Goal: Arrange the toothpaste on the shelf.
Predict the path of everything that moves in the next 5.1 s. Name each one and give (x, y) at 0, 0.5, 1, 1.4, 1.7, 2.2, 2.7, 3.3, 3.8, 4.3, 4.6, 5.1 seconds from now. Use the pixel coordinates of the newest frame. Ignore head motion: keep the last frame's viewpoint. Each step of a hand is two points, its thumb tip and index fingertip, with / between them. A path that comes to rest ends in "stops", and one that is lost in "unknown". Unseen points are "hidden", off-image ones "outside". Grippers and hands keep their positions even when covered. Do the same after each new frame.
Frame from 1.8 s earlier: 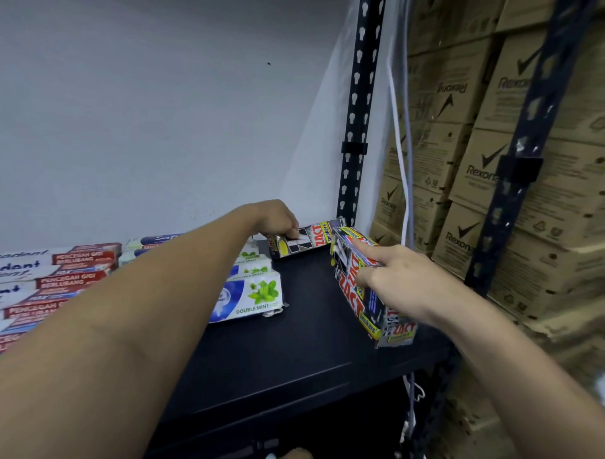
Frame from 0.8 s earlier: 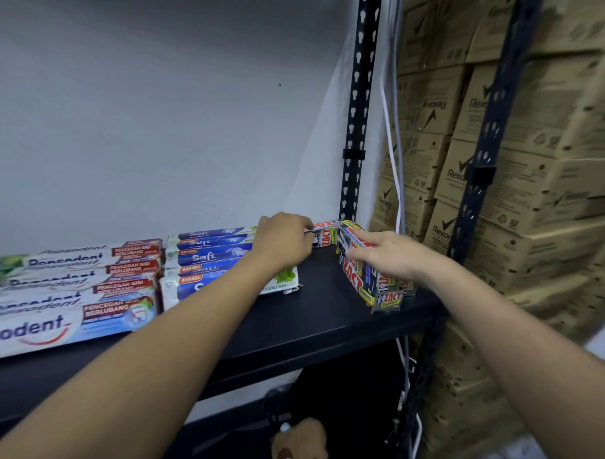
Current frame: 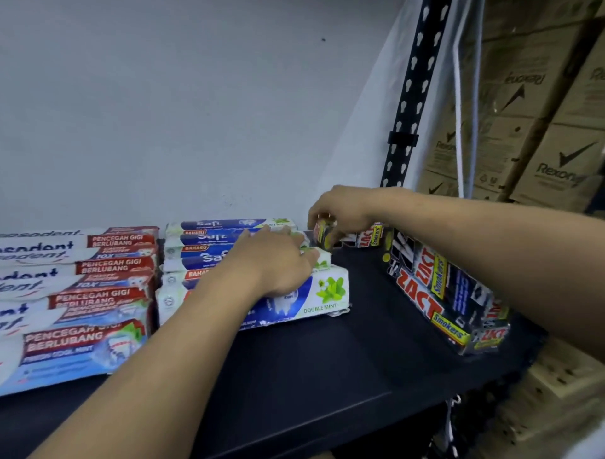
black ZACT Smokers toothpaste box: (350, 236) (362, 198) (350, 240) (347, 241) (345, 236) (346, 233) (369, 230) stops
black ZACT Smokers toothpaste box: (442, 276) (442, 276) (442, 276) (442, 276) (442, 276) (442, 276) (443, 270) (533, 227) (539, 211) (473, 205) (397, 208) (365, 248)
black ZACT Smokers toothpaste box: (430, 307) (430, 307) (430, 307) (430, 307) (430, 307) (430, 307) (430, 307) (434, 284) (436, 285) (409, 317) (405, 323) (405, 323)
left hand: (316, 249)/(306, 233) (319, 248)/(310, 233) (319, 249)/(308, 232) (320, 250)/(309, 230) (320, 251)/(310, 229) (318, 251)/(306, 231) (343, 252)/(319, 256) (534, 342)/(472, 299) (499, 333)/(462, 313) (392, 364)/(378, 316) (312, 313)/(278, 262) (314, 319)/(279, 270)
right hand: (326, 244)/(309, 224) (380, 162)/(389, 154) (370, 221)/(366, 217) (362, 244)/(347, 226) (356, 241)/(345, 225) (351, 225)/(346, 207) (402, 247)/(406, 216) (536, 185)/(541, 140) (543, 180)/(592, 124) (480, 180)/(543, 151) (410, 183)/(461, 178) (380, 251)/(375, 243)

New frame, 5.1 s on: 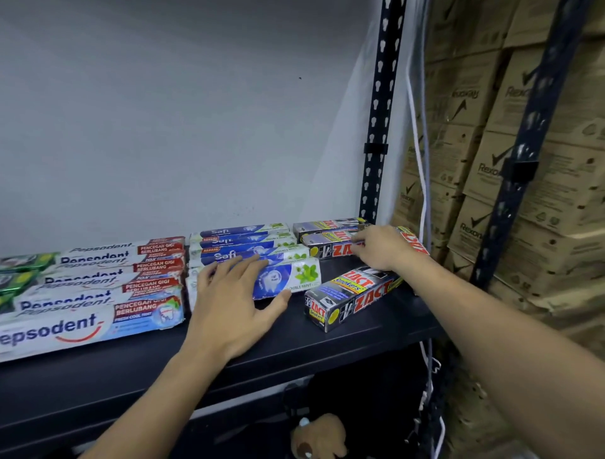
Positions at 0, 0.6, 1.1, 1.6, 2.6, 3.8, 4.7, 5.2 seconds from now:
black ZACT Smokers toothpaste box: (354, 294) (354, 294) (354, 294) (354, 294) (298, 327) (289, 321) (295, 319) (294, 319)
black ZACT Smokers toothpaste box: (412, 243) (412, 243) (412, 243) (413, 265) (408, 273) (365, 259) (361, 256) (361, 255)
left hand: (286, 291)/(267, 262) (284, 291)/(268, 265) (285, 291)/(269, 263) (284, 288)/(273, 265) (252, 368)/(254, 326) (240, 353)/(245, 313) (248, 348)/(253, 310) (247, 351)/(251, 312)
right hand: (351, 244)/(350, 238) (334, 254)/(337, 232) (333, 253)/(339, 234) (402, 243)/(400, 233) (413, 266)/(420, 270) (338, 272)/(343, 248) (340, 264)/(342, 243) (341, 262)/(346, 240)

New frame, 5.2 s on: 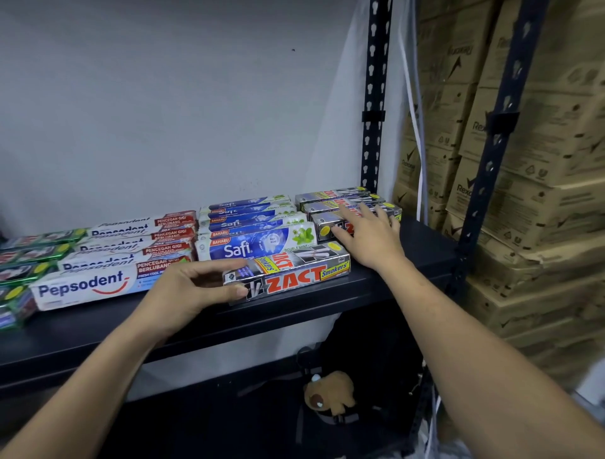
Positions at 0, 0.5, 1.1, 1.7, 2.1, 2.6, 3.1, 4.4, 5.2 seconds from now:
black ZACT Smokers toothpaste box: (288, 272) (312, 266) (377, 245) (374, 236) (373, 234) (371, 234) (372, 232) (366, 238) (366, 238)
left hand: (245, 295)/(248, 264) (282, 288)/(282, 260) (265, 262)/(257, 231) (270, 268)/(253, 233) (272, 268)/(254, 234) (269, 268)/(253, 241) (268, 268)/(254, 234) (276, 266)/(251, 219) (274, 267)/(254, 225)
right hand: (336, 225)/(342, 205) (315, 276)/(305, 245) (359, 257)/(360, 229) (361, 248)/(357, 219) (361, 247)/(355, 218) (363, 247)/(356, 218) (353, 251)/(357, 210) (319, 193)/(329, 203) (322, 197)/(325, 200)

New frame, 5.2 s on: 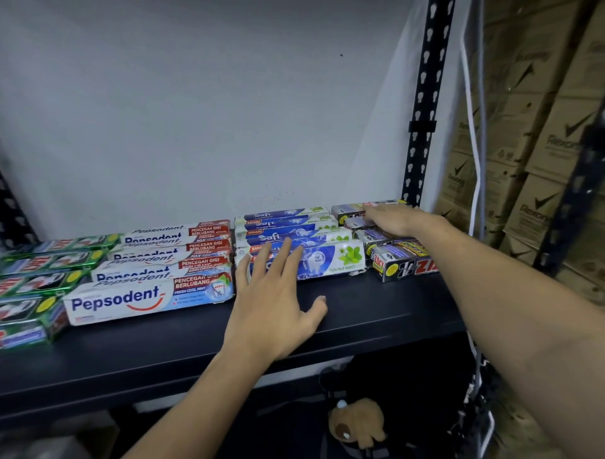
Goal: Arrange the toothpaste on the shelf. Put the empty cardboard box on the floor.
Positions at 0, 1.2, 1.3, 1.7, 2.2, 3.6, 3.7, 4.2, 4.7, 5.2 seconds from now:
black ZACT Smokers toothpaste box: (411, 259) (411, 259) (411, 259) (417, 257) (420, 255) (420, 250) stops
left hand: (325, 292)/(300, 242) (324, 292)/(301, 245) (323, 293)/(302, 245) (323, 293)/(300, 247) (321, 294)/(299, 247) (322, 293)/(295, 250) (320, 295)/(296, 252) (292, 357)/(278, 297) outside outside
right hand: (367, 212)/(367, 215) (387, 223)/(378, 219) (394, 223)/(386, 222) (399, 238)/(388, 239) (397, 242)/(391, 228) (401, 261)/(400, 235) (405, 261)/(405, 234) (378, 309)/(378, 276) outside outside

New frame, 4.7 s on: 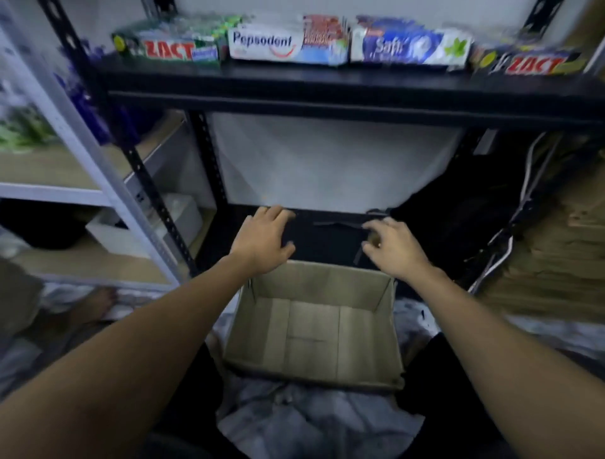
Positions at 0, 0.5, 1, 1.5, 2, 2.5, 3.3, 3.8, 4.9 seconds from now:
open cardboard box with blue printed side: (315, 325) (313, 319) (314, 318) (336, 302) (508, 305) outside outside outside (580, 371)
left hand: (295, 241)/(292, 213) (245, 321)/(234, 308) (229, 329)/(229, 331) (239, 270)/(235, 279) (350, 225)/(344, 234) (484, 261)/(478, 270) (519, 334)/(510, 331) (552, 352)/(552, 354) (529, 360)/(509, 331)
right hand: (363, 243)/(364, 228) (378, 328)/(384, 329) (397, 341)/(399, 344) (437, 297)/(438, 302) outside outside outside outside (604, 450)/outside

